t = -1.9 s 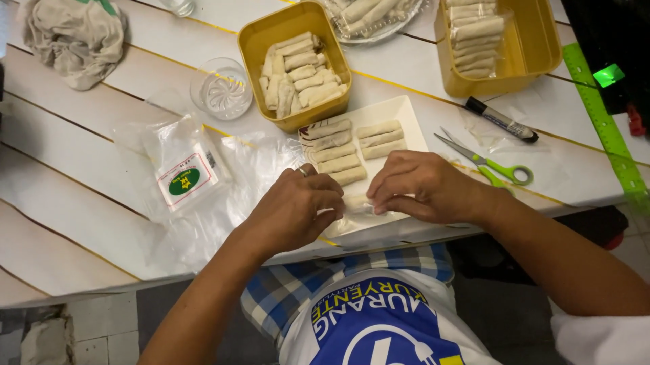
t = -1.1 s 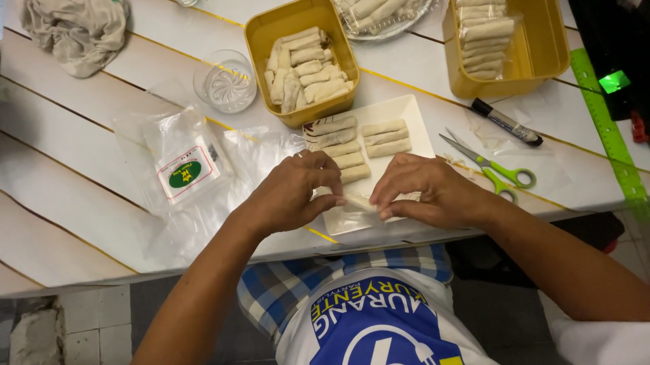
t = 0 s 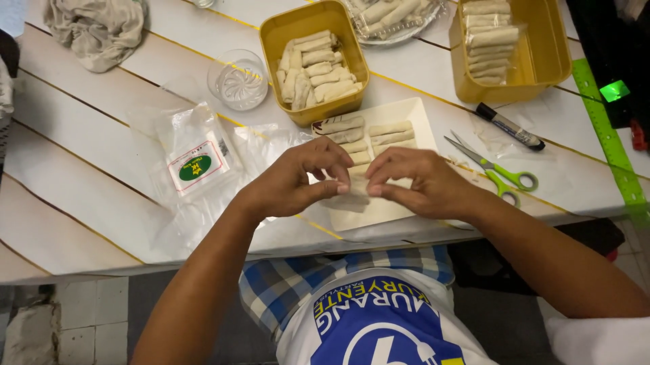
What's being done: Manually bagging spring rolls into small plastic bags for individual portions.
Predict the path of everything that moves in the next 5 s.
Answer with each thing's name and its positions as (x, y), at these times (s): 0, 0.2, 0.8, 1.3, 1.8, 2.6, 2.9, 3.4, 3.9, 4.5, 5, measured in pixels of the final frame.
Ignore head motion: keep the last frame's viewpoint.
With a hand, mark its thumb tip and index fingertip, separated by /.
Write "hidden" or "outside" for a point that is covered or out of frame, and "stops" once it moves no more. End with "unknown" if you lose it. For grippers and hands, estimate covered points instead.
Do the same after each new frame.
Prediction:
small clear plastic bag with spring rolls: (355, 189) (356, 189) (371, 185) (358, 191) (357, 202) (366, 187) (371, 191) (361, 192) (363, 188) (365, 181) (369, 184)
left hand: (348, 189)/(347, 185) (345, 186)/(343, 183) (353, 181)/(348, 175) (359, 183)/(349, 178) (355, 167)/(349, 169) (369, 164)/(369, 160) (356, 201)/(356, 169) (351, 191)/(352, 177) (355, 205)/(359, 170) (353, 197)/(359, 167) (353, 194)/(355, 172)
right hand: (370, 193)/(366, 191) (377, 190)/(381, 190) (389, 187)/(403, 184) (388, 183)/(399, 179) (389, 179)/(398, 186) (397, 178)/(397, 170) (407, 177)/(410, 175) (378, 196)/(374, 183) (378, 188)/(375, 179) (372, 189)/(374, 175) (399, 172)/(398, 170)

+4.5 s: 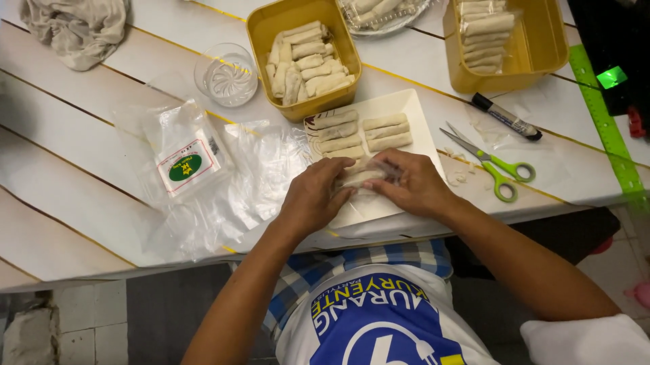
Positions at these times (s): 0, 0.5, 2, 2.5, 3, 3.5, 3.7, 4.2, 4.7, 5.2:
small clear plastic bag with spring rolls: (361, 176) (365, 179) (384, 187) (386, 194) (349, 201) (344, 204) (346, 204) (347, 204) (339, 210) (338, 212)
left hand: (349, 193)/(355, 162) (348, 190)/(351, 168) (360, 230)/(342, 198) (332, 224)/(334, 227) (289, 231)/(286, 237) (294, 238)/(290, 245) (297, 245)/(290, 255) (300, 229)/(295, 235) (273, 234)/(282, 240) (246, 230)/(299, 205)
right hand: (368, 185)/(370, 170) (395, 166)/(394, 164) (406, 174)/(405, 174) (415, 165)/(409, 171) (390, 179)/(376, 166) (395, 202)/(378, 192) (399, 185)/(376, 183) (409, 194)/(380, 181) (377, 211)/(363, 195) (369, 206)/(353, 191)

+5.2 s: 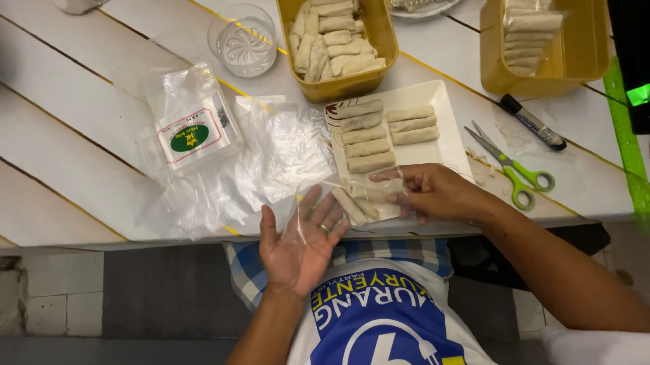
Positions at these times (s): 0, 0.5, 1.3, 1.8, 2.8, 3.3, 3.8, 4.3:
small clear plastic bag with spring rolls: (357, 202) (343, 212) (310, 216) (317, 214) (331, 213) (342, 223) (340, 209) (313, 213)
left hand: (259, 211)/(315, 190) (259, 215)/(317, 189) (226, 226)/(278, 193) (271, 222)/(290, 198) (304, 230)/(308, 218) (305, 214)/(311, 207) (297, 225)/(305, 222) (281, 239)/(284, 216)
right hand: (389, 199)/(373, 180) (360, 212)/(363, 199) (328, 218)/(330, 222) (337, 210)/(331, 211) (348, 225)/(350, 228) (367, 223)/(368, 223) (365, 191)/(365, 200) (339, 211)/(339, 197)

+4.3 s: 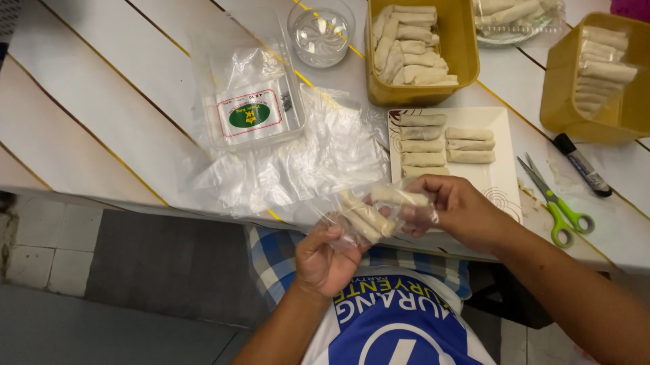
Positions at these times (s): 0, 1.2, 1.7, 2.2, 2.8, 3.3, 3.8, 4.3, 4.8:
small clear plastic bag with spring rolls: (376, 212) (391, 194) (396, 194) (398, 196) (443, 187) (431, 185) (420, 191) (416, 187) (423, 199)
left hand: (341, 232)/(350, 210) (344, 202)/(352, 203) (320, 191)/(355, 176) (304, 189)/(373, 172) (349, 166)/(427, 159) (390, 215)/(405, 157) (376, 199)/(392, 157) (372, 189)/(387, 167) (382, 196)/(397, 178)
right hand: (402, 215)/(399, 201) (438, 206)/(430, 203) (446, 202)/(441, 203) (442, 199)/(440, 194) (537, 169)/(520, 184) (480, 223)/(483, 196) (449, 223)/(447, 203) (443, 201)/(450, 197) (438, 226)/(438, 211)

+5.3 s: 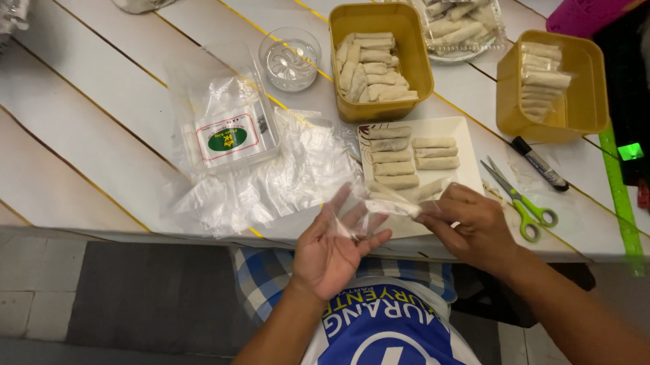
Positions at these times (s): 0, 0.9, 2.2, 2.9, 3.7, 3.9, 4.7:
small clear plastic bag with spring rolls: (394, 201) (386, 209) (367, 212) (380, 211) (384, 210) (386, 211) (382, 199)
left hand: (327, 207)/(348, 187) (292, 217)/(350, 184) (355, 222)/(333, 194) (362, 230)/(326, 201) (386, 213)/(369, 195) (385, 212)/(366, 193) (396, 230)/(352, 184)
right hand: (418, 214)/(419, 216) (418, 241)/(409, 228) (396, 236)/(382, 236) (408, 244)/(391, 243) (421, 243)/(405, 228) (413, 245)/(396, 239) (413, 241)/(396, 225)

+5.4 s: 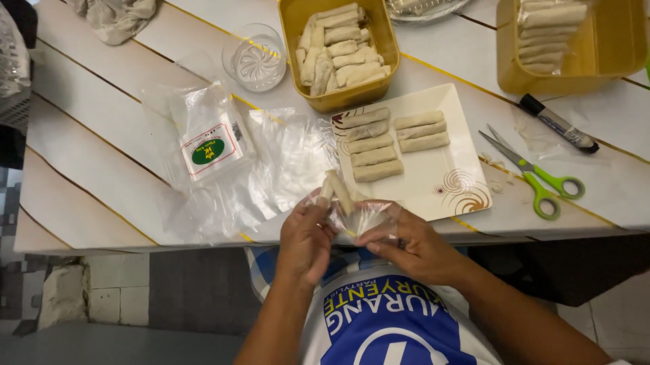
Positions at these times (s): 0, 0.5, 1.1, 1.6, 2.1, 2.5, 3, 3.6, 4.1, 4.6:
small clear plastic bag with spring rolls: (343, 201) (341, 204) (344, 207) (340, 210) (339, 215) (335, 217) (338, 223) (336, 217) (335, 204) (346, 207)
left hand: (326, 201)/(325, 189) (342, 211)/(327, 191) (339, 210)/(330, 202) (330, 206)/(324, 201) (339, 211)/(326, 212) (327, 209)/(316, 209) (331, 209)/(324, 200) (323, 209)/(316, 195) (338, 231)/(304, 198) (321, 216)/(324, 208)
right hand: (367, 246)/(353, 240) (370, 253)/(353, 233) (367, 245)/(353, 226) (374, 247)/(369, 211) (362, 255)/(348, 239) (361, 257)/(349, 235) (363, 259)/(353, 232) (362, 262)/(356, 239) (360, 261)/(349, 215) (380, 244)/(365, 219)

